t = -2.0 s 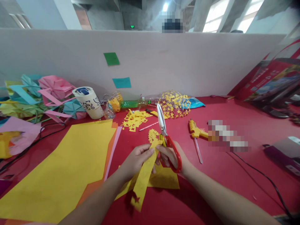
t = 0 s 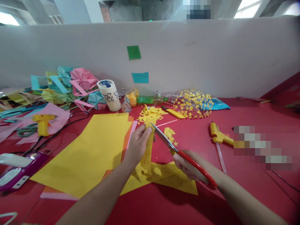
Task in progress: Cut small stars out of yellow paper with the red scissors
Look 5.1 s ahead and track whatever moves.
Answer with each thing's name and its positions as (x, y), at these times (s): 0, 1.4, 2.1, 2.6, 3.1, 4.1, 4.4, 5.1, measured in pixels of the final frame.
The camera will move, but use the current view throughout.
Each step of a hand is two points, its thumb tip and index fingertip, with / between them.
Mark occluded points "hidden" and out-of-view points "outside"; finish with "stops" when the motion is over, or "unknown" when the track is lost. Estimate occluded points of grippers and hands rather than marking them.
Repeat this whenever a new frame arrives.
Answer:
yellow paper strip with star outlines: (147, 150) (155, 151) (146, 148) (146, 150) (146, 151) (153, 162) (153, 161) (155, 159)
right hand: (172, 154)/(180, 167) (172, 156)/(181, 167) (169, 156)/(182, 166) (169, 156)/(183, 167) (169, 155)/(182, 166) (173, 158)/(186, 170) (174, 157)/(186, 170) (171, 156)/(182, 168)

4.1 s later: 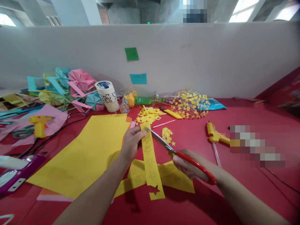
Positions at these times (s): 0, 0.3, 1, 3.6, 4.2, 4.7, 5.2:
red-handled scissors: (175, 153) (175, 153) (174, 151) (177, 162) (182, 162) (173, 151) (173, 152)
yellow paper strip with star outlines: (151, 161) (151, 160) (153, 159) (168, 151) (166, 150) (140, 135) (141, 134)
left hand: (147, 132)/(146, 135) (147, 132)/(147, 135) (147, 131)/(145, 135) (149, 129)/(148, 140) (148, 129)/(145, 139) (146, 124)/(144, 129) (146, 124)/(146, 127)
right hand: (170, 157)/(183, 168) (171, 156)/(183, 169) (169, 155)/(179, 167) (164, 169)/(168, 172) (166, 166)/(173, 171) (164, 155)/(175, 166) (166, 153)/(178, 167)

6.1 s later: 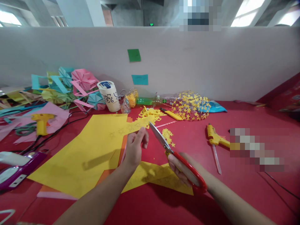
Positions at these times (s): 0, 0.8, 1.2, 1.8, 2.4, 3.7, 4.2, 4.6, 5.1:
red-handled scissors: (173, 154) (172, 156) (172, 156) (172, 156) (173, 156) (172, 156) (172, 156) (172, 156) (169, 159)
yellow paper strip with star outlines: (126, 130) (122, 135) (122, 135) (122, 135) (123, 133) (127, 152) (122, 141) (124, 141) (132, 155)
left hand: (145, 128)/(148, 142) (143, 127)/(145, 136) (143, 127)/(145, 137) (143, 127)/(145, 136) (143, 127)/(145, 136) (147, 128)/(151, 143) (142, 130)/(144, 143) (144, 130)/(146, 141) (149, 131)/(152, 145)
right hand: (167, 154)/(174, 169) (165, 158)/(175, 172) (165, 158)/(176, 172) (164, 159)/(178, 172) (163, 160)/(179, 171) (167, 158)/(172, 172) (163, 161)/(176, 170) (164, 159)/(174, 171) (164, 159)/(165, 176)

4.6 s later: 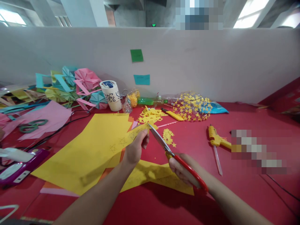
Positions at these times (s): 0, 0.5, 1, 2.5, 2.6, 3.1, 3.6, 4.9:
yellow paper strip with star outlines: (126, 140) (134, 154) (134, 154) (133, 109) (133, 109) (134, 108) (135, 109) (127, 128)
left hand: (145, 129)/(148, 140) (151, 130)/(153, 145) (150, 130)/(153, 144) (145, 124)/(145, 129) (145, 125)/(145, 129) (144, 125)/(145, 128) (144, 125)/(144, 129) (149, 129)/(151, 137)
right hand: (165, 158)/(175, 171) (165, 159)/(166, 175) (165, 158)/(168, 177) (167, 159)/(175, 172) (167, 159)/(175, 173) (167, 159)/(175, 172) (167, 158)/(178, 172) (169, 157)/(174, 172)

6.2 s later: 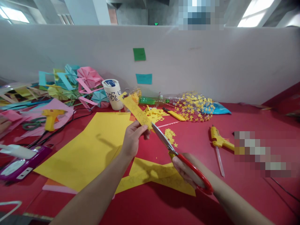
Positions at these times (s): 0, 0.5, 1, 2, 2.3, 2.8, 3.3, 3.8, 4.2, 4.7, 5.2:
yellow paper strip with star outlines: (137, 112) (159, 110) (167, 111) (160, 112) (161, 112) (161, 113) (158, 117) (153, 121) (151, 118) stops
left hand: (147, 125)/(148, 129) (145, 121)/(145, 123) (145, 124)/(147, 119) (146, 125)/(144, 123) stops
right hand: (171, 157)/(182, 171) (165, 160)/(178, 173) (165, 160)/(178, 173) (166, 158)/(174, 173) (163, 161)/(174, 172) (163, 161)/(176, 171) (165, 161)/(181, 167) (166, 159)/(181, 167) (169, 157)/(180, 169) (170, 157)/(178, 169) (168, 155)/(175, 170)

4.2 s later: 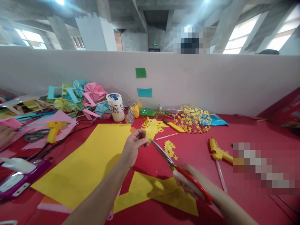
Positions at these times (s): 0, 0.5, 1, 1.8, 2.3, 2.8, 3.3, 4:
yellow paper strip with star outlines: (151, 131) (152, 130) (150, 129) (154, 131) (157, 133) (159, 132) (159, 133) (172, 139)
left hand: (149, 138)/(146, 135) (151, 139)/(147, 135) (151, 139)/(146, 135) (150, 138)/(148, 134) (151, 138)/(149, 145) (151, 138)/(151, 145) (151, 139)/(150, 145) (148, 138)/(148, 144)

